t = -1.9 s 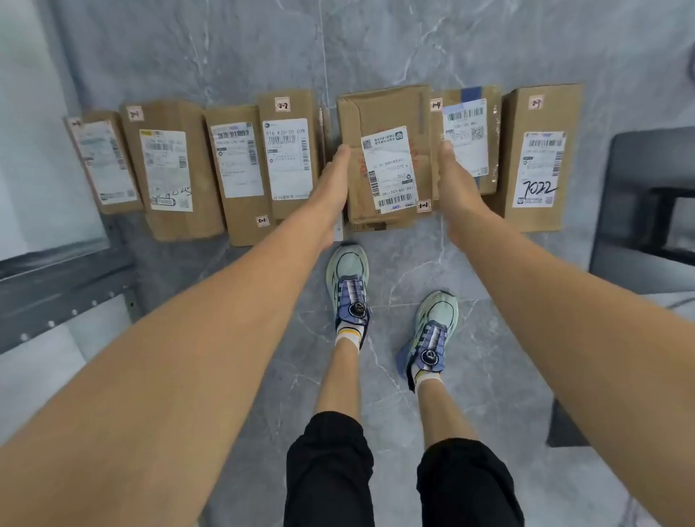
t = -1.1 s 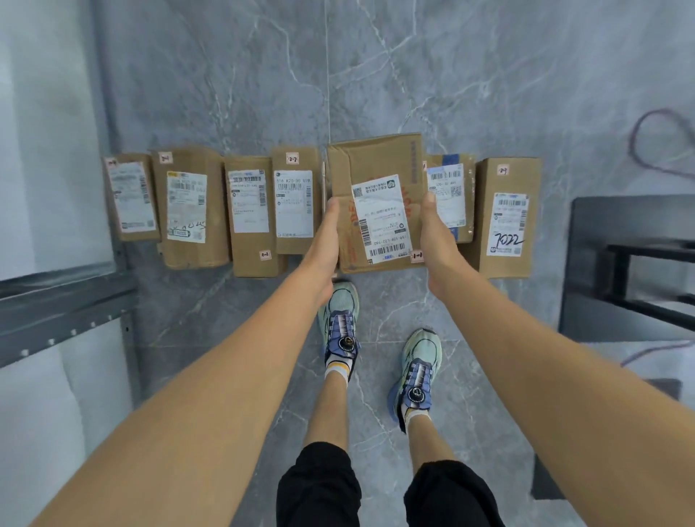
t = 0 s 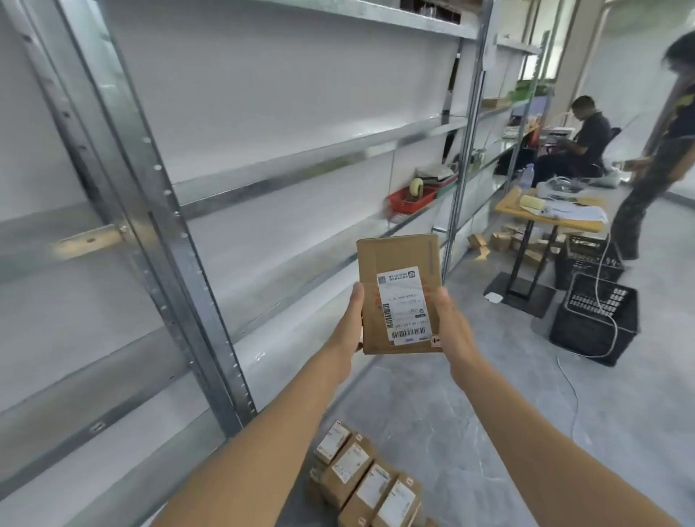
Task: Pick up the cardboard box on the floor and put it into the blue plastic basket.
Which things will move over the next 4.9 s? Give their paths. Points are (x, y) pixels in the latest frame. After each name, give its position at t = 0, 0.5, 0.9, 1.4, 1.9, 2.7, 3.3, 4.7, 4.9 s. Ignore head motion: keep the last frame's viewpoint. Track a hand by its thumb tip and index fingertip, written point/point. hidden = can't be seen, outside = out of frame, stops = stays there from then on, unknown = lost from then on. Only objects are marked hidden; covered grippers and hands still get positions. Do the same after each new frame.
wide cardboard box with red print: (401, 294) (158, 278) outside hidden hidden hidden hidden hidden hidden
left hand: (358, 283)/(391, 293) (71, 279)/(149, 283) outside unknown
right hand: (441, 285)/(413, 295) (203, 259)/(190, 280) outside outside unknown

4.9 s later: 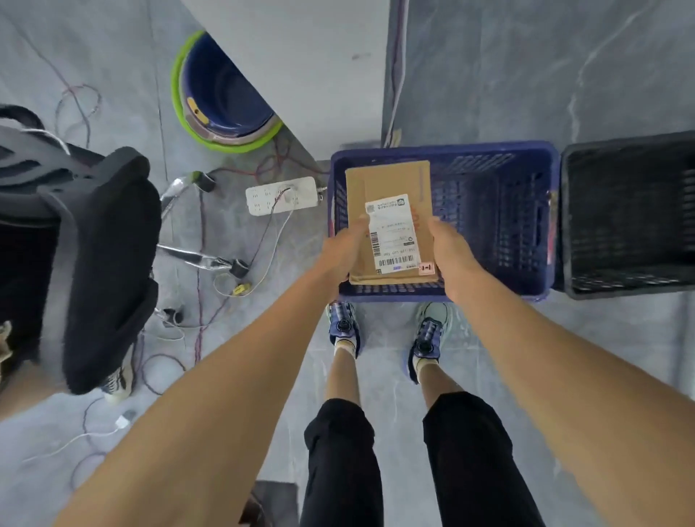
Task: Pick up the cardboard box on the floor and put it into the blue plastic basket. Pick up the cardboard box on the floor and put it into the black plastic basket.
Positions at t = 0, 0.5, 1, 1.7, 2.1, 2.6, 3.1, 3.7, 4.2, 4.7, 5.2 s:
wide cardboard box with red print: (391, 223) (385, 210) (371, 209) (372, 209) (388, 217) (388, 217) hidden hidden hidden hidden hidden
left hand: (371, 212)/(368, 235) (375, 213)/(367, 224) (376, 223)/(356, 214) (382, 215)/(373, 213) (467, 100)/(448, 113) unknown
right hand: (431, 218)/(416, 228) (408, 236)/(399, 221) (390, 239)/(394, 215) (393, 214)/(408, 203) (505, 87)/(509, 82) unknown

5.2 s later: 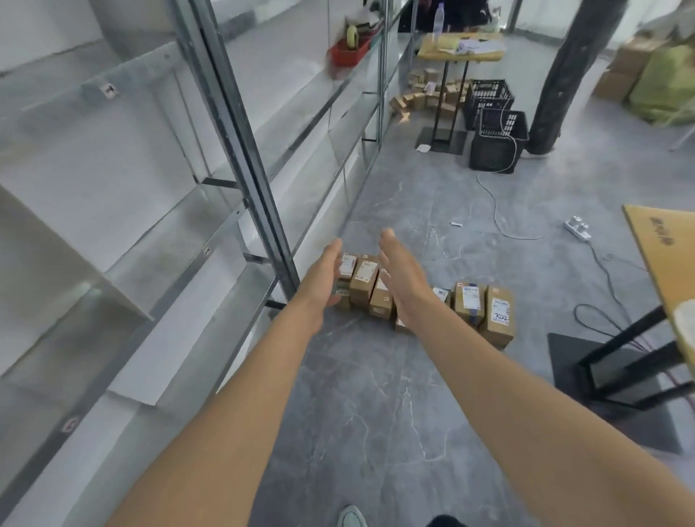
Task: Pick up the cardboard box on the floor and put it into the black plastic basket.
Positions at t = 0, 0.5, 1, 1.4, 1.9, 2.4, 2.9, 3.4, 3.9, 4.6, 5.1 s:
narrow cardboard box with white label: (406, 285) (406, 285) (406, 285) (406, 285) (406, 285) (408, 285) (412, 265) (403, 164) (381, 49) (338, 13) (266, 51)
left hand: (339, 239)/(342, 247) (394, 210)/(403, 220) (405, 206)/(403, 222) (399, 227)/(396, 240) (401, 260)/(401, 270) (404, 266)/(403, 277) (405, 241)/(404, 256) (391, 149)/(403, 152) (368, 34)/(383, 35) outside (278, 26)/(274, 34)
right hand: (384, 228)/(384, 237) (434, 203)/(431, 217) (437, 208)/(433, 221) (428, 228)/(427, 240) (420, 265)/(416, 273) (417, 273)/(407, 278) (423, 251)/(413, 256) (414, 140)/(405, 154) (399, 30)/(383, 40) outside/(339, 8) (292, 25)/(271, 43)

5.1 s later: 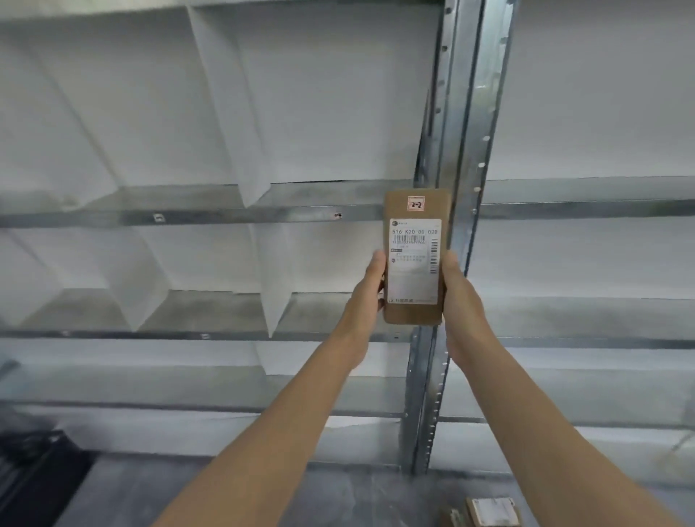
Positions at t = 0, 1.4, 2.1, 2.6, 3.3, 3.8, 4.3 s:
narrow cardboard box with white label: (416, 256) outside outside outside outside outside outside
left hand: (381, 251)/(408, 251) outside outside outside outside outside outside
right hand: (451, 252)/(421, 254) outside outside outside outside outside outside

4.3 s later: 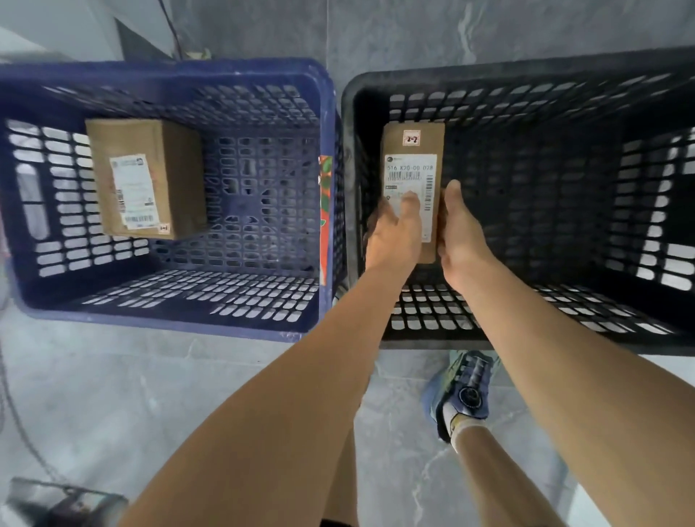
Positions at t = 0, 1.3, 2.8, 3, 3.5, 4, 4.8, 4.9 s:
narrow cardboard box with white label: (412, 191) (414, 158) hidden hidden hidden hidden hidden hidden
left hand: (410, 194)/(395, 201) (437, 147)/(415, 164) unknown
right hand: (453, 185)/(417, 192) (537, 109)/(485, 126) unknown

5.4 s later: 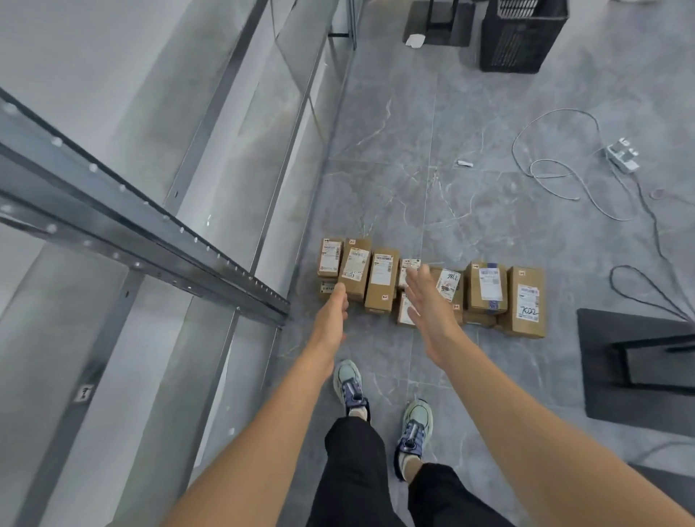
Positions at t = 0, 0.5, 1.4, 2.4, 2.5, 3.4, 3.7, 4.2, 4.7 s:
long cardboard box with yellow-marked label: (354, 268) (354, 268) (354, 268) (360, 229) (358, 204) outside outside hidden hidden
left hand: (342, 285)/(345, 293) (318, 228)/(323, 244) (343, 243)/(348, 255) (336, 201)/(346, 213) (329, 182)/(342, 188) outside unknown
right hand: (422, 263)/(410, 266) (376, 221)/(376, 236) (369, 252)/(362, 260) (375, 213)/(361, 216) (375, 187)/(359, 192) outside (32, 110)/outside unknown

